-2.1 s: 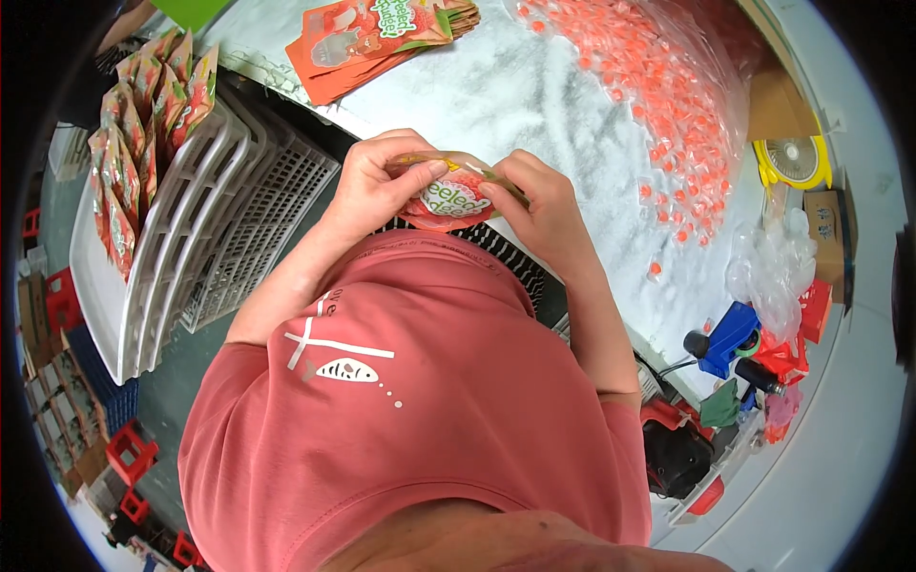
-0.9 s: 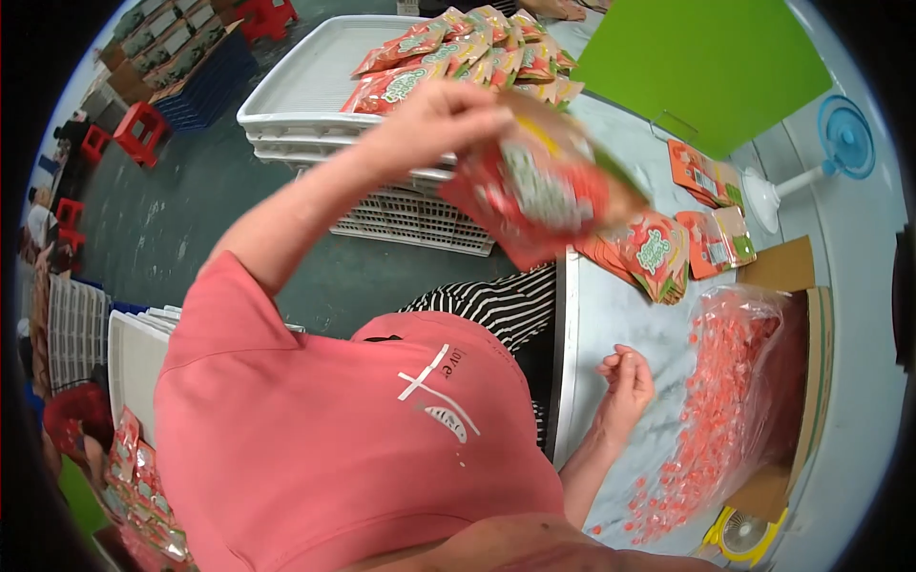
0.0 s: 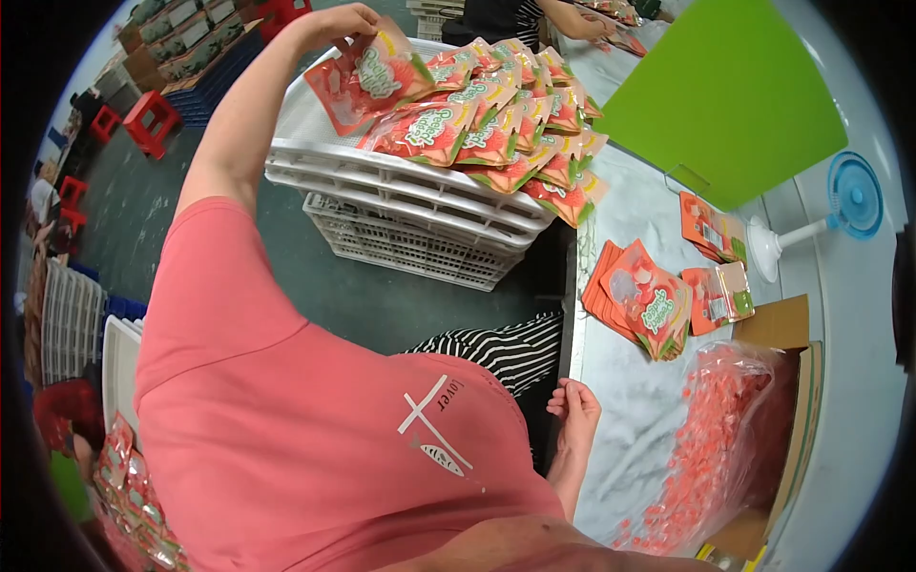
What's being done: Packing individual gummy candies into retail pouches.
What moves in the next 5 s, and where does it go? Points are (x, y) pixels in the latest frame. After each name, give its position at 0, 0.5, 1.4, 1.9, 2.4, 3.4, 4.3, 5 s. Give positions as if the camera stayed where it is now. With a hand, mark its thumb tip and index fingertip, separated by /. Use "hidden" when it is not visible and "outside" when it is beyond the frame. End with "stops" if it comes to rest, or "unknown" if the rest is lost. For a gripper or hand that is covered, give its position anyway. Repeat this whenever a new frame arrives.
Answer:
filled red gummy pouch: (369, 79) (434, 107) (417, 83) (450, 102) (412, 110) stops
empty red gummy pouch: (648, 300) (648, 300) (644, 297) (633, 335) (609, 390) (589, 388) (583, 391) (574, 392)
left hand: (378, 34)/(372, 44) (451, 78)/(449, 68) (424, 90)/(430, 80) (480, 97)/(490, 76) (602, 418)/(599, 403) (589, 409)/(585, 412) (571, 426)/(566, 425) (573, 419)/(568, 419)
right hand: (571, 382)/(562, 380) (568, 390)/(558, 388) (653, 331)/(676, 337) (642, 379)/(639, 374) (590, 427)/(585, 427) (590, 427)/(598, 429) (581, 430)/(587, 416) (583, 434)/(578, 419)

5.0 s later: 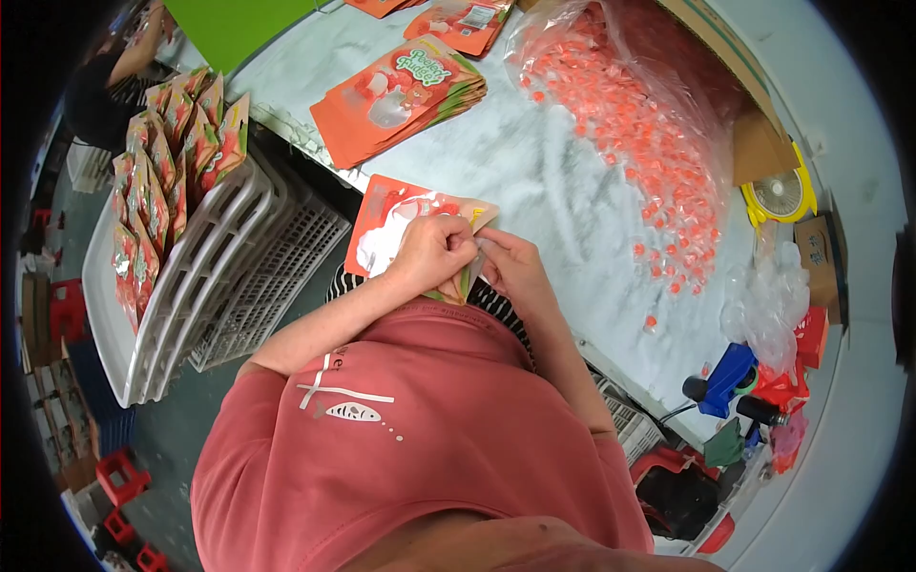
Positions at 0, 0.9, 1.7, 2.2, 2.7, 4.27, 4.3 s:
empty red gummy pouch: (415, 233) (423, 233) (436, 226) (445, 257) (467, 263) (475, 278) (475, 277)
left hand: (463, 241)/(460, 247) (479, 251)/(477, 258) (492, 287)/(480, 283) (473, 299)/(501, 240) (471, 303)/(508, 241) (475, 306)/(500, 253) (475, 304)/(501, 251)
right hand: (486, 241)/(472, 234) (487, 252)/(475, 226) (454, 297)/(453, 261) (480, 277)/(475, 253) (500, 282)/(489, 256) (502, 288)/(487, 271) (500, 290)/(486, 272)

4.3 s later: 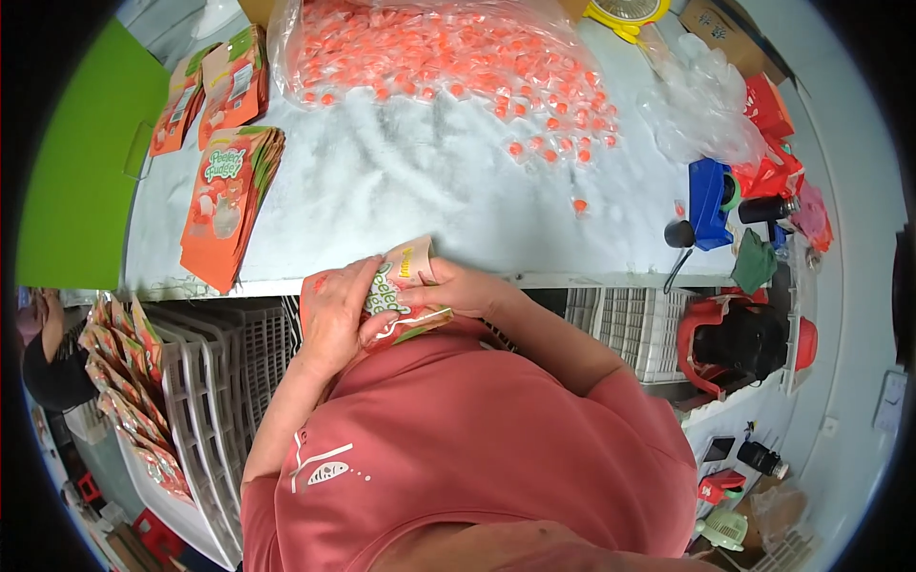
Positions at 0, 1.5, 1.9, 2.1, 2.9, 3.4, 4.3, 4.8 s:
left hand: (394, 317)/(378, 259) (376, 301)/(379, 284) (383, 302)/(378, 275) (393, 311)/(384, 275) (381, 299)/(380, 281) stops
right hand: (398, 293)/(383, 284) (405, 294)/(388, 284) (407, 285)/(396, 293) (410, 286)/(398, 293) (403, 294)/(388, 288) (398, 312)/(396, 295) (396, 298)/(392, 293) (396, 295)/(391, 293)

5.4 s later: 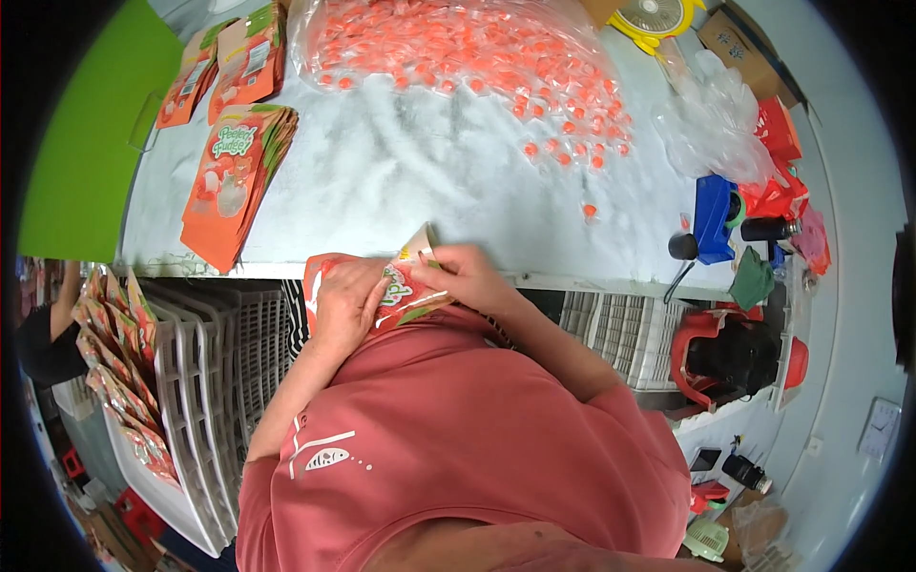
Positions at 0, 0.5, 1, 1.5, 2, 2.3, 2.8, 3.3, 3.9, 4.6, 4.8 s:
empty red gummy pouch: (382, 290) (375, 267) (369, 263) (357, 259) (332, 258) (322, 259) (319, 267) (319, 270) (311, 275) (332, 270) (330, 268)
bunch of wrapped red gummies: hidden (576, 156) (482, 157) (432, 165) (422, 168) (422, 168) (422, 168) (405, 168) (351, 180) stops
bunch of wrapped red gummies: hidden hidden hidden hidden hidden hidden hidden hidden (486, 121) (474, 181) (474, 181)
left hand: (385, 280)/(384, 267) (355, 262)/(354, 253) (355, 251)/(352, 241) (341, 253)/(340, 242) (311, 251)/(313, 238) (304, 249)/(306, 234) (298, 257)/(299, 248) (296, 261)/(298, 254) (282, 270)/(279, 258) (304, 257)/(305, 245) (304, 259)/(303, 248)
right hand: (421, 268)/(411, 266) (546, 172)/(573, 143) (469, 179)/(475, 140) (424, 184)/(423, 146) (460, 148)/(450, 137) (451, 162)/(435, 147) (441, 166)/(431, 149) (409, 171)/(414, 136) (460, 128)/(464, 106) (539, 136)/(535, 117) (556, 130)/(547, 116)

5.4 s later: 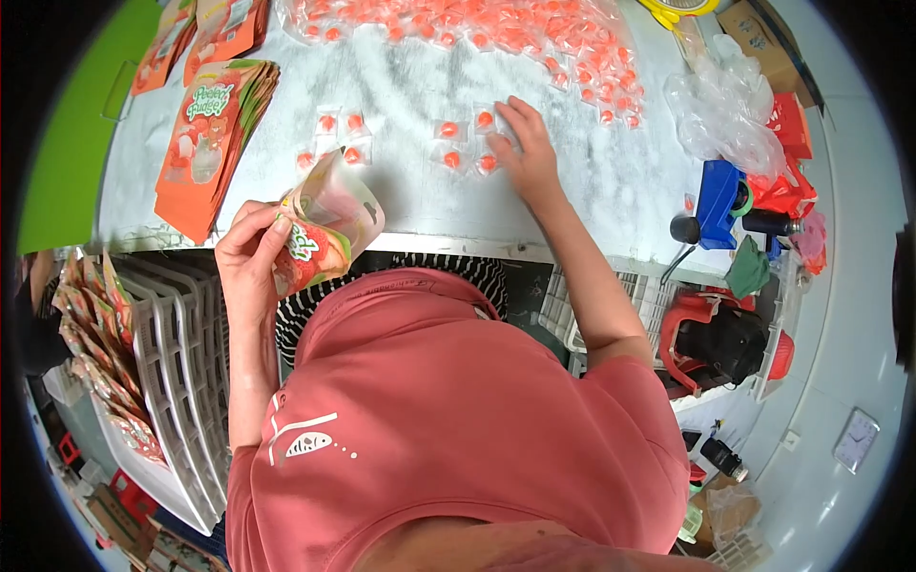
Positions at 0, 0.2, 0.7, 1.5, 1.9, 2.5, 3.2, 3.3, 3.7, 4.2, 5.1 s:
empty red gummy pouch: (318, 236) (315, 237) (310, 242) (320, 243) (327, 249) (333, 246) (336, 245) (337, 245) (335, 245) (339, 247) (343, 245)
bunch of wrapped red gummies: (469, 143) (461, 144) (358, 152) (361, 159) stops
left hand: (285, 224)/(287, 211) (284, 226)/(284, 213) (278, 233)/(279, 218) (290, 232)/(290, 217) (294, 237)/(295, 223) (302, 232)/(303, 220) unknown
right hand: (490, 139)/(498, 109) (444, 161)/(451, 120) (356, 160)/(348, 120) (529, 97)/(537, 77) (554, 75)/(566, 59) (534, 85)/(533, 69) (526, 102)/(530, 81) stops

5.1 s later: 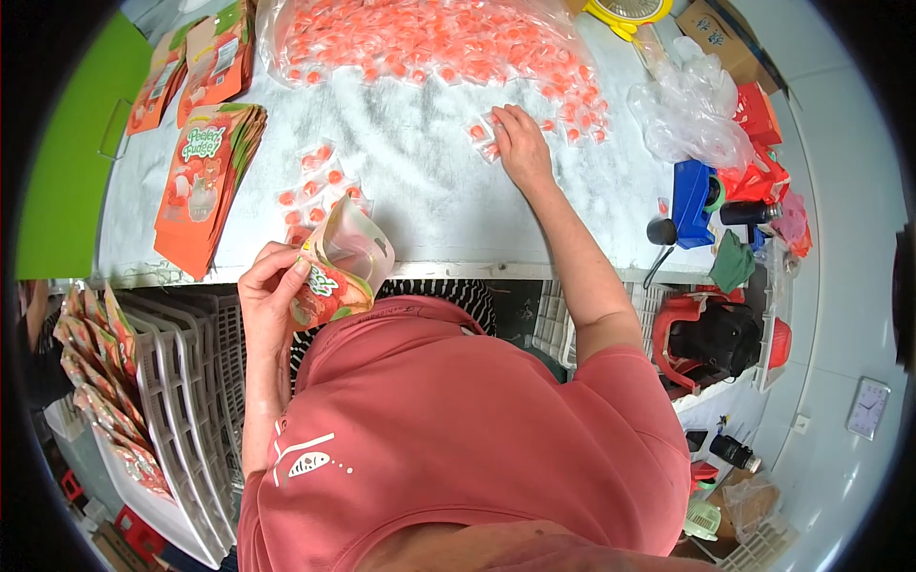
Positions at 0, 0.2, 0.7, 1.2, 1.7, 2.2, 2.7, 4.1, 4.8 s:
empty red gummy pouch: (334, 276) (334, 276) (334, 275) (329, 284) (336, 299) (352, 313) (361, 325) (351, 339) (360, 331)
bunch of wrapped red gummies: (491, 136) (491, 136) (491, 136) (491, 136) (490, 136) (451, 163) (438, 172) stops
bunch of wrapped red gummies: hidden hidden hidden hidden hidden hidden (564, 111) (532, 152) (479, 154)
left hand: (306, 266)/(307, 254) (306, 267)/(306, 255) (306, 266)/(306, 254) (299, 275)/(298, 260) (310, 283)/(308, 268) (326, 296)/(329, 281) (342, 308)/(346, 293) (328, 322)/(332, 307) (339, 317)/(342, 306)
right hand: (499, 128)/(499, 110) (499, 127)/(498, 109) (527, 122)/(518, 103) (520, 120)/(514, 103) (476, 144)/(481, 113) (439, 174)/(438, 144) (544, 120)/(556, 103) (559, 146)/(555, 128) (447, 175)/(459, 133)

